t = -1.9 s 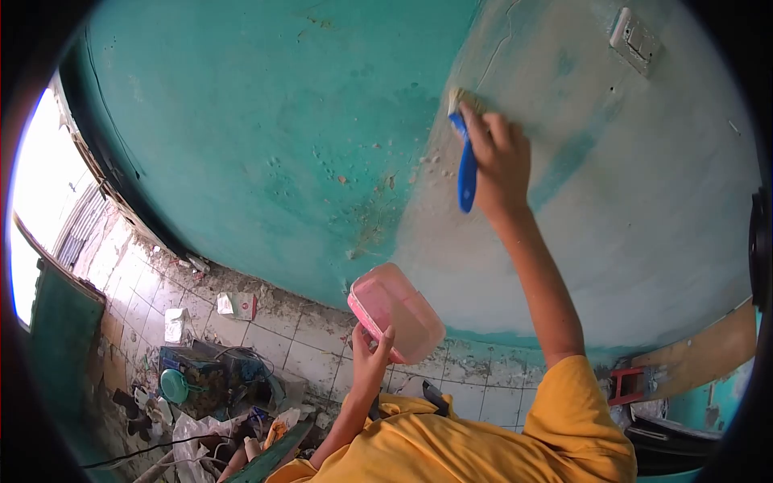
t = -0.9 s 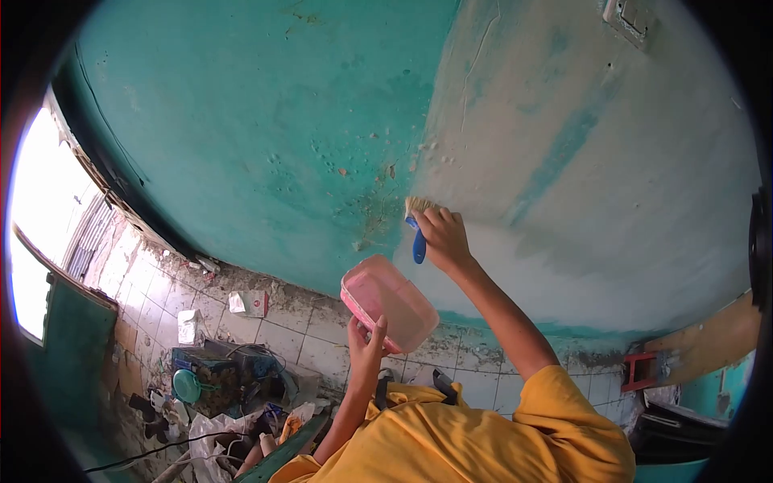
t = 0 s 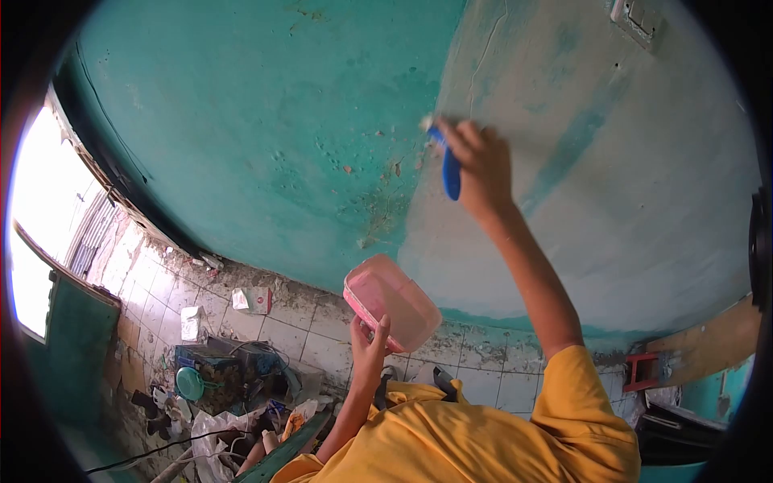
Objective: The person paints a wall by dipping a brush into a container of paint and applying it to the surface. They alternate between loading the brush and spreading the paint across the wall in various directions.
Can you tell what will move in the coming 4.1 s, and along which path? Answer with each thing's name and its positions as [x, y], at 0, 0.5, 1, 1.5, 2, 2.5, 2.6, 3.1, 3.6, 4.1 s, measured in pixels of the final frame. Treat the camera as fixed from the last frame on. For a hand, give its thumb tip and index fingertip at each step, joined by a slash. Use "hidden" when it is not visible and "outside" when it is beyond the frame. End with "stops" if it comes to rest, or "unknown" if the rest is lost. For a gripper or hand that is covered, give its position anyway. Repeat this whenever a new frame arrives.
blue-handled paintbrush: [442, 142] [419, 233] [433, 209] [473, 281] [488, 319] [511, 329] [517, 331] [557, 337] [501, 349] [467, 347]
pink plastic paint container: [393, 303] [386, 302] [384, 304] [394, 299] [438, 298] [468, 313] [480, 319] [494, 343] [436, 342] [395, 348]
left hand: [384, 318]/[370, 311] [379, 315]/[363, 310] [377, 318]/[362, 314] [387, 315]/[373, 308] [440, 317]/[417, 303] [479, 335]/[446, 322] [491, 342]/[457, 328] [503, 359]/[474, 355] [443, 359]/[417, 352] [397, 362]/[379, 355]
right hand: [448, 150]/[441, 125] [431, 234]/[419, 217] [443, 213]/[435, 192] [462, 277]/[467, 262] [481, 316]/[488, 298] [504, 325]/[506, 315] [514, 328]/[517, 318] [550, 335]/[552, 321] [496, 343]/[498, 329] [471, 340]/[474, 331]

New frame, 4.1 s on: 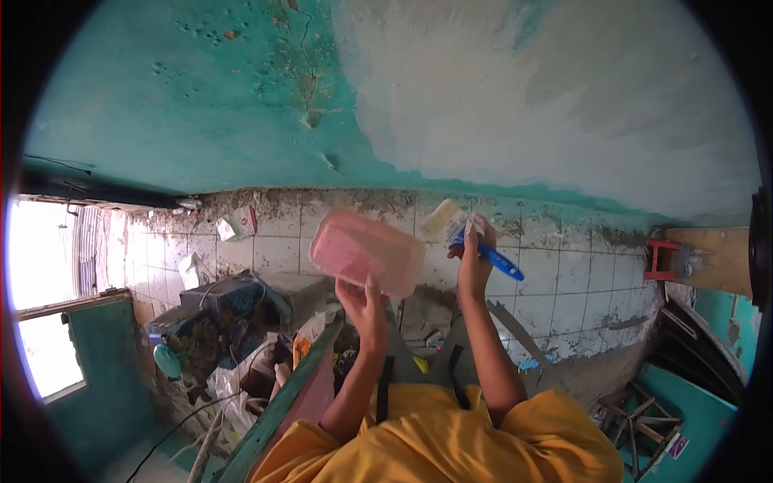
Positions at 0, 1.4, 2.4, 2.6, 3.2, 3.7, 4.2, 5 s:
blue-handled paintbrush: [469, 238] [417, 178] [413, 176] [413, 180] [415, 183] [426, 181] [429, 162] [420, 163]
pink plastic paint container: [366, 252] [362, 250] [347, 249] [344, 251] [356, 254] [358, 253] [352, 247] [340, 248]
left hand: [369, 275]/[348, 265] [364, 267]/[353, 263] [347, 266]/[336, 262] [344, 268]/[333, 263] [356, 273]/[344, 268] [358, 271]/[347, 265] [352, 263]/[341, 258] [337, 264]/[330, 257]
right hand: [473, 227]/[477, 212] [413, 179]/[411, 184] [414, 176]/[406, 181] [413, 180]/[408, 184] [422, 189]/[422, 181] [424, 177]/[428, 176] [432, 156]/[432, 158] [419, 158]/[423, 159]

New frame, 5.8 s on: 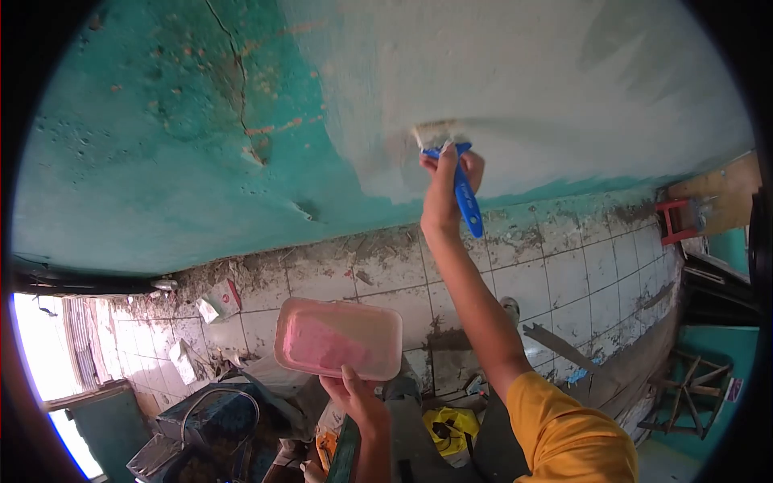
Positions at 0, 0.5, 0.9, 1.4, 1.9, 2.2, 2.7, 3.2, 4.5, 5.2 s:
blue-handled paintbrush: [451, 156] [437, 197] [474, 119] [436, 141] [425, 200] [414, 161] [393, 210] [390, 196] [401, 174] [396, 173]
pink plastic paint container: [338, 339] [341, 342] [338, 340] [325, 338] [318, 344] [324, 349] [342, 357] [339, 357] [342, 347] [351, 337]
left hand: [343, 367]/[329, 355] [346, 375]/[329, 361] [342, 376]/[329, 360] [327, 374]/[319, 357] [323, 376]/[311, 361] [328, 383]/[322, 368] [349, 386]/[340, 376] [345, 387]/[332, 375] [348, 380]/[330, 365] [355, 376]/[336, 357]
right hand: [452, 147]/[455, 150] [438, 186]/[441, 192] [479, 109]/[479, 113] [438, 128]/[444, 139] [422, 193]/[430, 193] [414, 163]/[420, 145] [398, 212]/[397, 207] [393, 200]/[386, 188] [403, 178]/[396, 161] [400, 179]/[392, 159]

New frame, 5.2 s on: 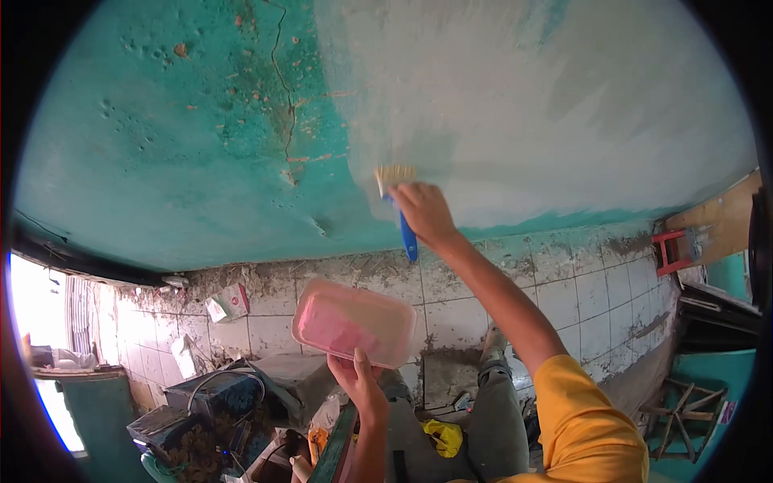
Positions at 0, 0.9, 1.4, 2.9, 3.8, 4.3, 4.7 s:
blue-handled paintbrush: [399, 202] [674, 284] [711, 267] [661, 236] [593, 157] [570, 174] [649, 96]
pink plastic paint container: [354, 322] [597, 234] [651, 230] [593, 207] [519, 165] [517, 163] [493, 163]
left hand: [355, 351]/[341, 340] [619, 292]/[552, 252] [670, 265]/[620, 239] [611, 229]/[553, 210] [519, 169]/[468, 164] [515, 167]/[467, 163] [487, 172]/[440, 162]
right hand: [402, 206]/[396, 191] [668, 275]/[672, 253] [707, 254]/[708, 238] [667, 222]/[664, 216] [601, 143]/[600, 149] [579, 162]/[578, 164] [660, 89]/[654, 92]

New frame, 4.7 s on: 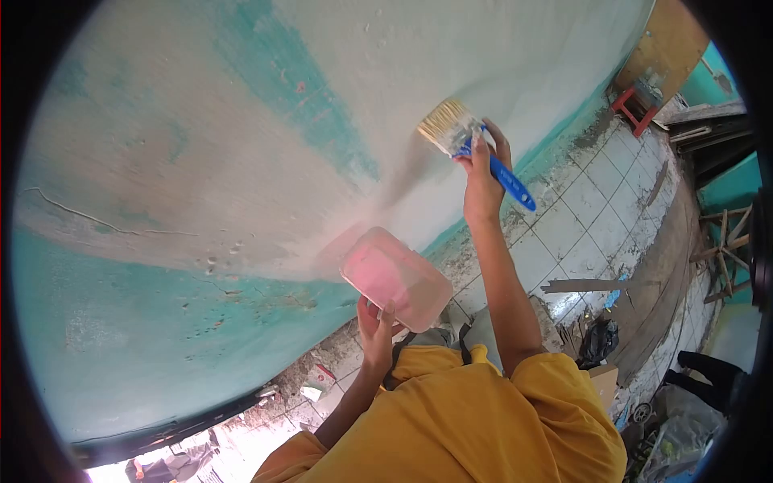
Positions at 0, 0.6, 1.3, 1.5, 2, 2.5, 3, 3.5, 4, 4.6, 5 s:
blue-handled paintbrush: [473, 146] [442, 168] [434, 173] [436, 218] [435, 183] [423, 178] [424, 203] [430, 226] [432, 216] [432, 212] [481, 217]
pink plastic paint container: [396, 279] [386, 289] [383, 291] [383, 290] [390, 287] [386, 288] [385, 291] [384, 291] [382, 290] [388, 285] [403, 271]
left hand: [390, 302]/[373, 290] [381, 312]/[366, 299] [377, 314]/[363, 301] [377, 313]/[363, 300] [384, 309]/[368, 296] [379, 311]/[365, 298] [380, 313]/[365, 301] [375, 313]/[365, 300] [374, 311]/[365, 299] [382, 310]/[367, 295] [398, 297]/[377, 281]
right hand: [478, 138]/[481, 125] [443, 161]/[452, 143] [436, 166]/[448, 144] [435, 209]/[443, 199] [437, 178]/[447, 158] [421, 171]/[419, 158] [424, 192]/[424, 182] [429, 218]/[429, 214] [430, 207]/[429, 197] [427, 204]/[430, 195] [479, 208]/[480, 189]

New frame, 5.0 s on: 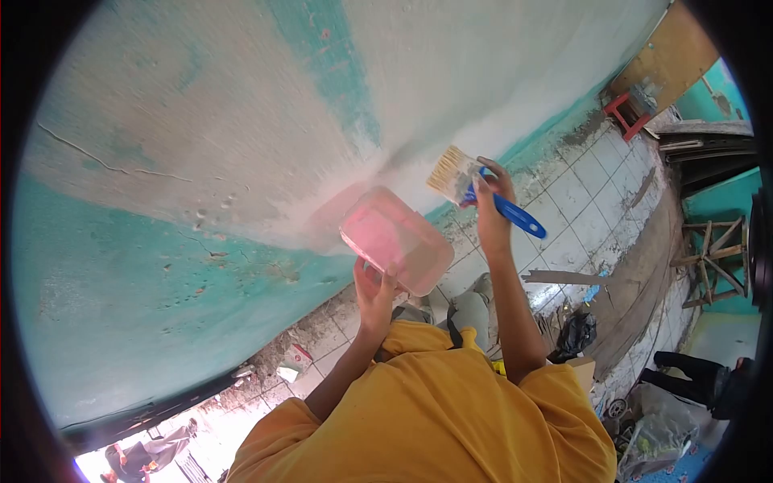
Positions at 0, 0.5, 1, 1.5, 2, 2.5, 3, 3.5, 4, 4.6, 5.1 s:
blue-handled paintbrush: [479, 190] [491, 238] [566, 218] [588, 190] [506, 150] [488, 137] [483, 159] [476, 155] [489, 125] [499, 116] [481, 155]
pink plastic paint container: [396, 240] [440, 222] [505, 203] [526, 207] [467, 213] [434, 219] [433, 218] [429, 221] [427, 222] [424, 225] [420, 227]
left hand: [391, 265]/[368, 250] [449, 251]/[415, 229] [512, 224]/[478, 216] [534, 222]/[502, 220] [474, 228]/[444, 224] [430, 234]/[408, 230] [430, 236]/[406, 229] [425, 238]/[404, 232] [423, 238]/[402, 233] [421, 244]/[398, 235] [418, 243]/[395, 236]
right hand: [478, 180]/[480, 162] [483, 235]/[488, 220] [561, 210]/[562, 197] [585, 182]/[585, 172] [508, 144]/[505, 137] [492, 128]/[495, 122] [484, 151]/[487, 147] [476, 146]/[478, 141] [493, 116]/[496, 106] [503, 110]/[505, 100] [479, 147]/[484, 140]

